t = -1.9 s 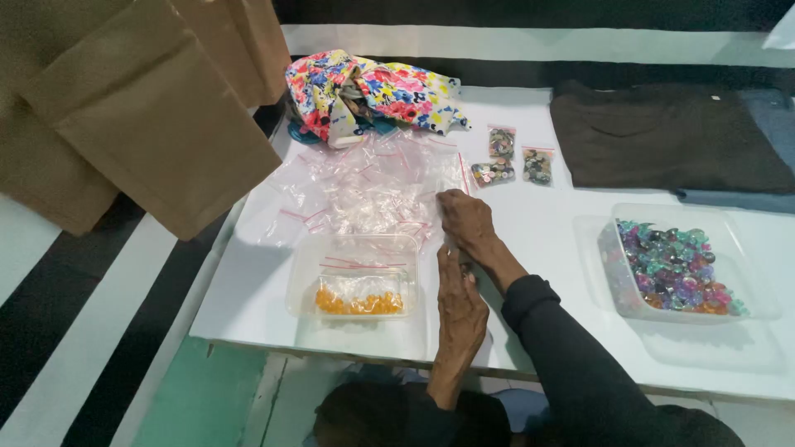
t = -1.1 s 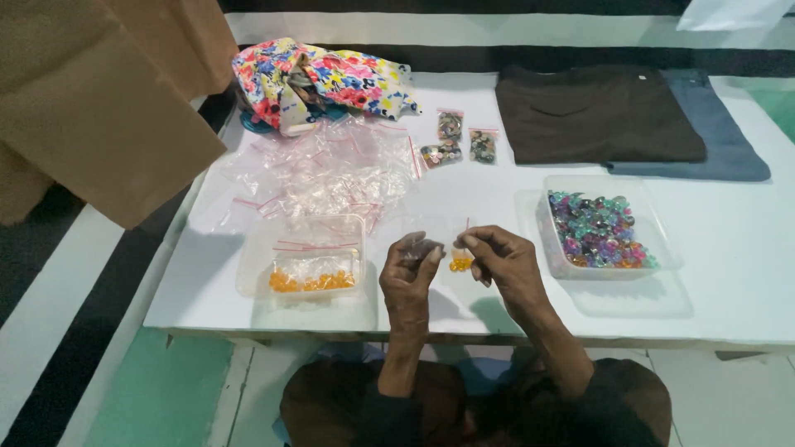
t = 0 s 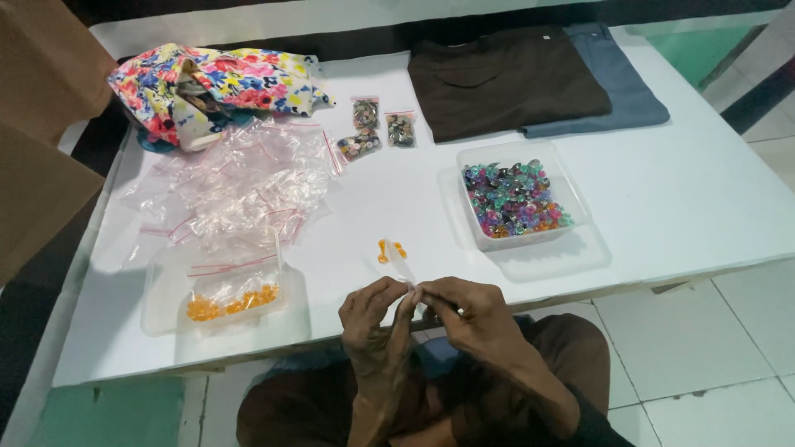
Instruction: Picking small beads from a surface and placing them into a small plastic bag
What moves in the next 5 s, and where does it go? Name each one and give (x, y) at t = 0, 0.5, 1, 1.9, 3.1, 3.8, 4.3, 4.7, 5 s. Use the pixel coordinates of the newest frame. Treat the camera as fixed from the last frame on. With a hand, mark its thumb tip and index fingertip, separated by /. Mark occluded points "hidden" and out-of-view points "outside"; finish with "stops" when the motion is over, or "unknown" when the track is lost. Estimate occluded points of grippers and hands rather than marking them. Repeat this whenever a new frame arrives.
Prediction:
small clear zip bag: (404, 281) (400, 296) (427, 308) (416, 340) (355, 281) (356, 266) (339, 269) (346, 264) (351, 262)
bunch of orange beads: (391, 251) (391, 251) (391, 251) (391, 251) (391, 252) (374, 258) (384, 254) stops
left hand: (414, 293)/(408, 288) (394, 300)/(401, 288) (418, 332)/(436, 303) (393, 365)/(403, 354) (349, 280)/(352, 276) (356, 265)/(354, 262) (336, 267)/(328, 262) (341, 263)/(333, 261) (347, 264)/(340, 260)
right hand: (426, 299)/(415, 290) (460, 319)/(415, 295) (458, 327)/(434, 317) (461, 343)/(425, 327) (403, 253)/(400, 244) (370, 252)/(365, 240) (398, 254)/(392, 239) (397, 253)/(398, 248) (394, 248)/(393, 247)

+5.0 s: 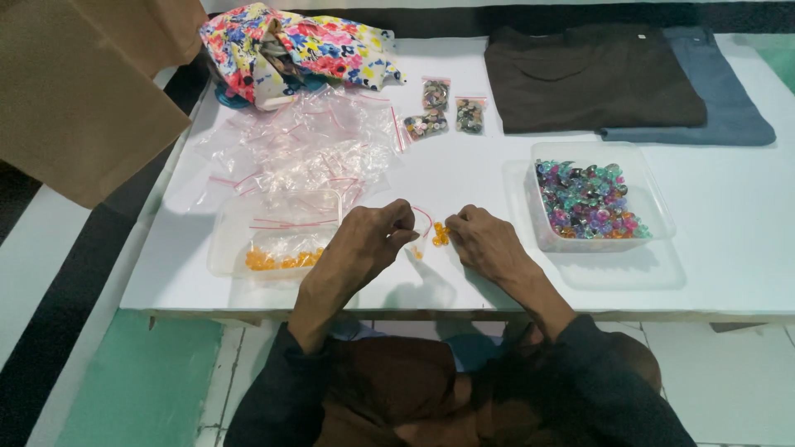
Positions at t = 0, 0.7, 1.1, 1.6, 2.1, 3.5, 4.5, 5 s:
bunch of orange beads: (441, 233) (444, 231) (444, 231) (442, 233) (426, 229) (421, 238) (415, 244) (422, 253)
left hand: (411, 236)/(405, 231) (402, 234)/(396, 230) (404, 236)/(397, 231) (406, 233)/(400, 229) (417, 234)/(411, 229) (414, 233)/(407, 233) (410, 233)/(407, 230) (426, 234)/(421, 230)
right hand: (451, 232)/(450, 231) (459, 231)/(450, 220) (456, 229)/(453, 212) (459, 222)/(462, 218) (428, 218)/(420, 203) (429, 219)/(413, 206) (419, 219)/(413, 205) (432, 236)/(427, 195)

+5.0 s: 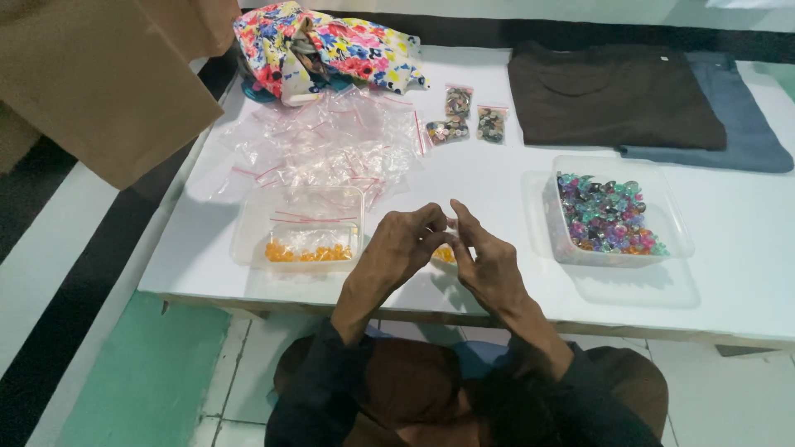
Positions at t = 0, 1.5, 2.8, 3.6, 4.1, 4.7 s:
small clear zip bag: (445, 241) (342, 211) (341, 237) (326, 235) (318, 233) (318, 233)
bunch of orange beads: (443, 255) (349, 234) (337, 251) (322, 255) stops
left hand: (448, 236)/(444, 232) (328, 187)/(326, 187) (323, 242)/(334, 234) (334, 213)/(337, 206) (544, 221)/(556, 213) (595, 226)/(600, 220)
right hand: (453, 239)/(453, 198) (352, 242)/(347, 196) (339, 268)/(335, 256) (326, 272)/(340, 233) (623, 202)/(617, 192) (650, 231)/(646, 224)

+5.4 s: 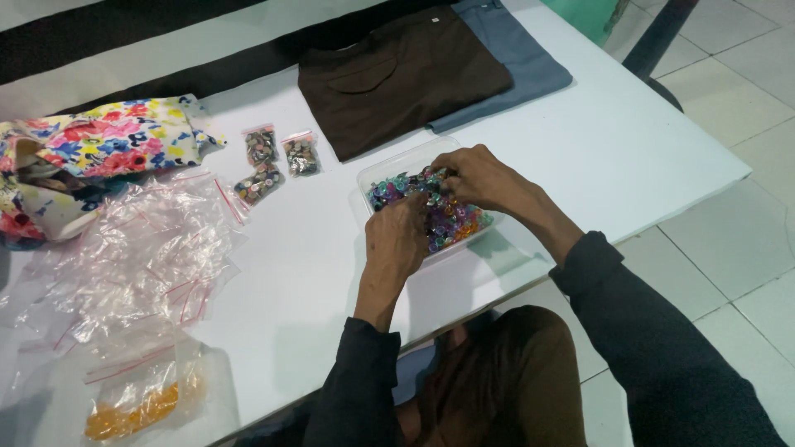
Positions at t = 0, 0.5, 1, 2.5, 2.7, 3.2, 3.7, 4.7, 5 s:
few orange beads: hidden hidden hidden hidden hidden hidden hidden (424, 182) (388, 184)
left hand: (418, 223)/(423, 209) (418, 222)/(421, 207) (417, 214)/(416, 200) (406, 201)/(415, 188) (404, 201)/(414, 189) (405, 189)/(409, 194) (414, 185)/(422, 177) (425, 186)/(427, 173) (386, 191)/(383, 177)
right hand: (444, 180)/(433, 171) (451, 207)/(453, 202) (420, 182)/(415, 179) (447, 180)/(441, 177) (457, 190)/(453, 186) (456, 201)/(453, 200) (439, 187)/(432, 183) (428, 189)/(425, 176) (389, 190)/(381, 178)

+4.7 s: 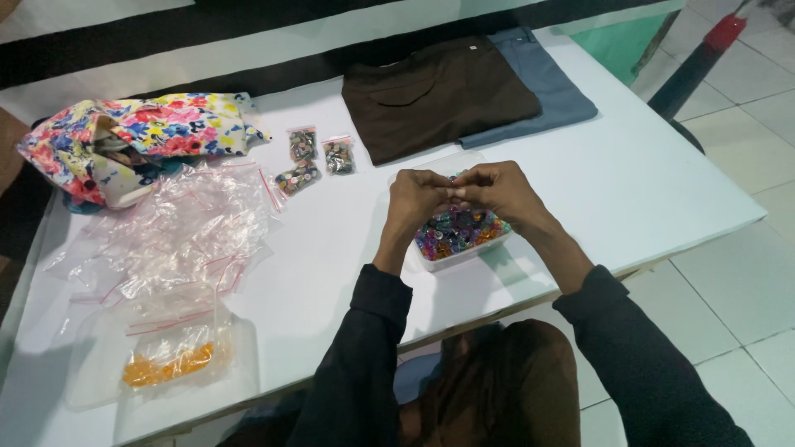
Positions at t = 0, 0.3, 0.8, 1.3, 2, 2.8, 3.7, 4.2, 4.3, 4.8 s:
few orange beads: (452, 189) (423, 185) (340, 258) stops
left hand: (454, 192)/(456, 181) (420, 191)/(418, 179) (330, 268)/(333, 258) (339, 273)/(330, 249) (340, 274)/(332, 248) (454, 211)/(466, 200) (435, 188)/(443, 180) (427, 196)/(439, 167) (431, 191)/(442, 170) (437, 203)/(442, 192)
right hand: (457, 195)/(454, 183) (423, 190)/(417, 178) (343, 262)/(338, 252) (345, 267)/(344, 244) (346, 268)/(343, 244) (486, 207)/(483, 201) (478, 185)/(470, 184) (458, 183)/(442, 187) (458, 188)/(443, 192) (471, 184)/(472, 189)

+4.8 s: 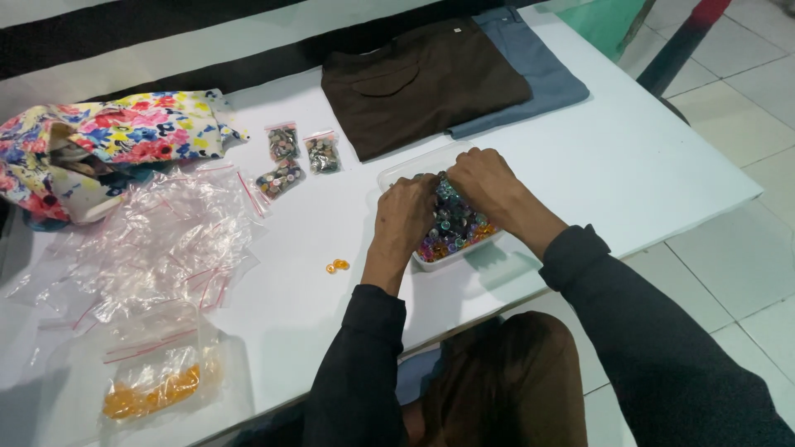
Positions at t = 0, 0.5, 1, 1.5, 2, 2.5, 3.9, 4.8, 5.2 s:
few orange beads: hidden hidden (433, 191) (368, 215) (330, 279) (333, 275) stops
left hand: (429, 199)/(434, 188) (441, 196)/(435, 176) (427, 193)/(430, 186) (370, 219)/(363, 211) (327, 288)/(324, 278) (329, 284)/(319, 266) (329, 287)/(323, 271) (458, 216)/(460, 206) (448, 225)/(447, 220)
right hand: (464, 177)/(465, 182) (444, 180)/(443, 184) (441, 191)/(435, 176) (382, 221)/(376, 206) (343, 279)/(342, 272) (342, 278)/(342, 256) (346, 276)/(344, 256) (474, 190)/(469, 186) (468, 200)/(470, 193)

